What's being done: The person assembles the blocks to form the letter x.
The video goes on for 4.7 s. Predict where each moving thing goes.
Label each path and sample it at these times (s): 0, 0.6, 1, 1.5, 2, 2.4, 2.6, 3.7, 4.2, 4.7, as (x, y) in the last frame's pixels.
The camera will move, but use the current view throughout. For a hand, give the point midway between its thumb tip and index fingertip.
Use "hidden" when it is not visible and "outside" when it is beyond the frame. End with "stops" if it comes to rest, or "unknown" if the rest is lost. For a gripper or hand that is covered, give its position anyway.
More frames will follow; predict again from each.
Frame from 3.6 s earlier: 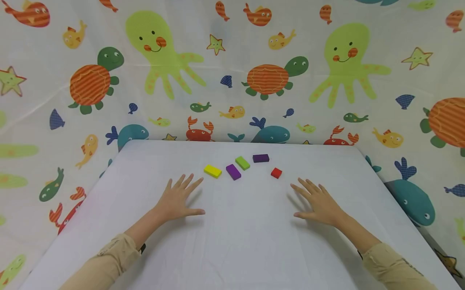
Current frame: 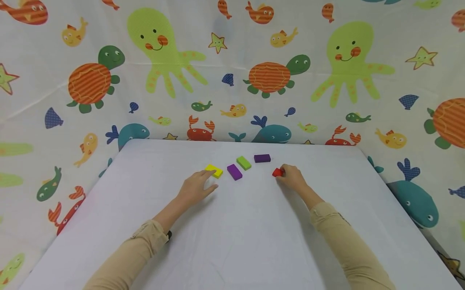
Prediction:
small red square block: (278, 172) (277, 173) (276, 174) (273, 174) (267, 177) (260, 181) (257, 183) (247, 193) stops
left hand: (212, 180) (211, 180) (212, 180) (213, 181) (212, 182) (216, 184) (218, 184) (218, 191) (221, 193) (227, 193)
right hand: (276, 175) (275, 175) (274, 176) (270, 176) (265, 178) (258, 182) (256, 184) (244, 194) stops

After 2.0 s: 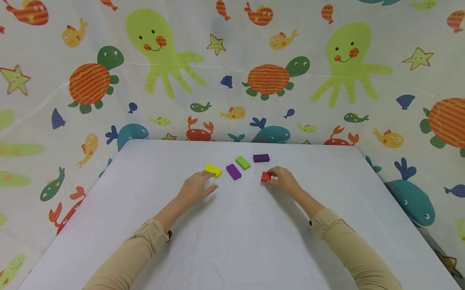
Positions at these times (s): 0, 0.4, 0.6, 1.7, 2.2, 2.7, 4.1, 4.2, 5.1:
small red square block: (266, 176) (259, 181) (257, 183) (246, 192) stops
left hand: (212, 182) (216, 184) (217, 184) (218, 191) (221, 193) (226, 193) (239, 190) stops
right hand: (264, 178) (257, 182) (255, 183) (243, 194) (243, 194) (243, 194) (251, 181) (251, 179) (255, 172)

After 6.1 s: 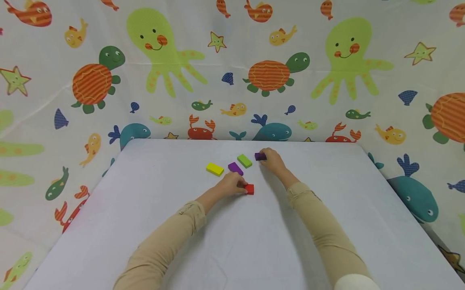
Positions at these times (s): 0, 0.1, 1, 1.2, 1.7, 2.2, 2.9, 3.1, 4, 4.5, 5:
dark purple rectangular block: (262, 156) (261, 156) (261, 156) (261, 156) (260, 156) (259, 157) (262, 160) (262, 160) (266, 159) (269, 164) (268, 180)
right hand: (257, 157) (258, 157) (259, 157) (259, 156) (257, 156) (257, 157) (260, 162) (260, 161) (263, 160) (265, 166) (265, 182)

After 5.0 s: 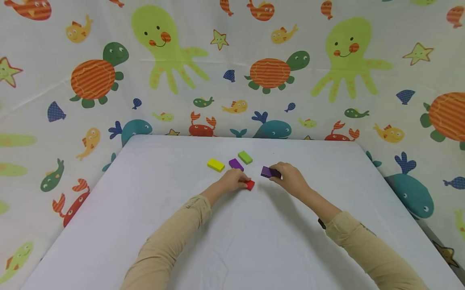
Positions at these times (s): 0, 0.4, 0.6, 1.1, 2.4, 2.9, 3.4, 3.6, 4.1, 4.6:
dark purple rectangular block: (270, 172) (273, 176) (273, 180) (272, 185) (261, 190) stops
right hand: (266, 175) (269, 179) (270, 183) (268, 187) (259, 192) (258, 193) (257, 194) (256, 194) (256, 192) (252, 189)

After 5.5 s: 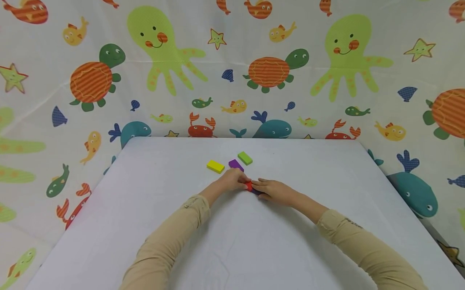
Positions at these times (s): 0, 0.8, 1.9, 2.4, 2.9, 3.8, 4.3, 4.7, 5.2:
left hand: (245, 184) (245, 182) (233, 176) (230, 170) (234, 168) (234, 166) (232, 167) (230, 169) (229, 171)

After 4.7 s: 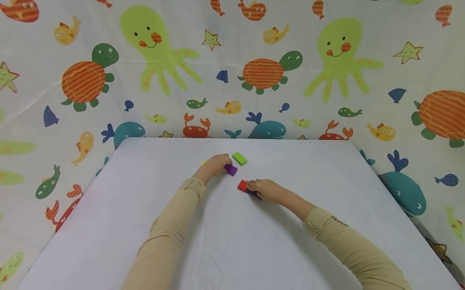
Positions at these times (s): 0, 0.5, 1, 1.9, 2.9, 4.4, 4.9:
bright purple rectangular block: (230, 169) (229, 170) (229, 170) (229, 180) (231, 191) (237, 195) (238, 195)
left hand: (225, 169) (224, 171) (224, 172) (224, 182) (226, 194) (233, 198) (235, 198)

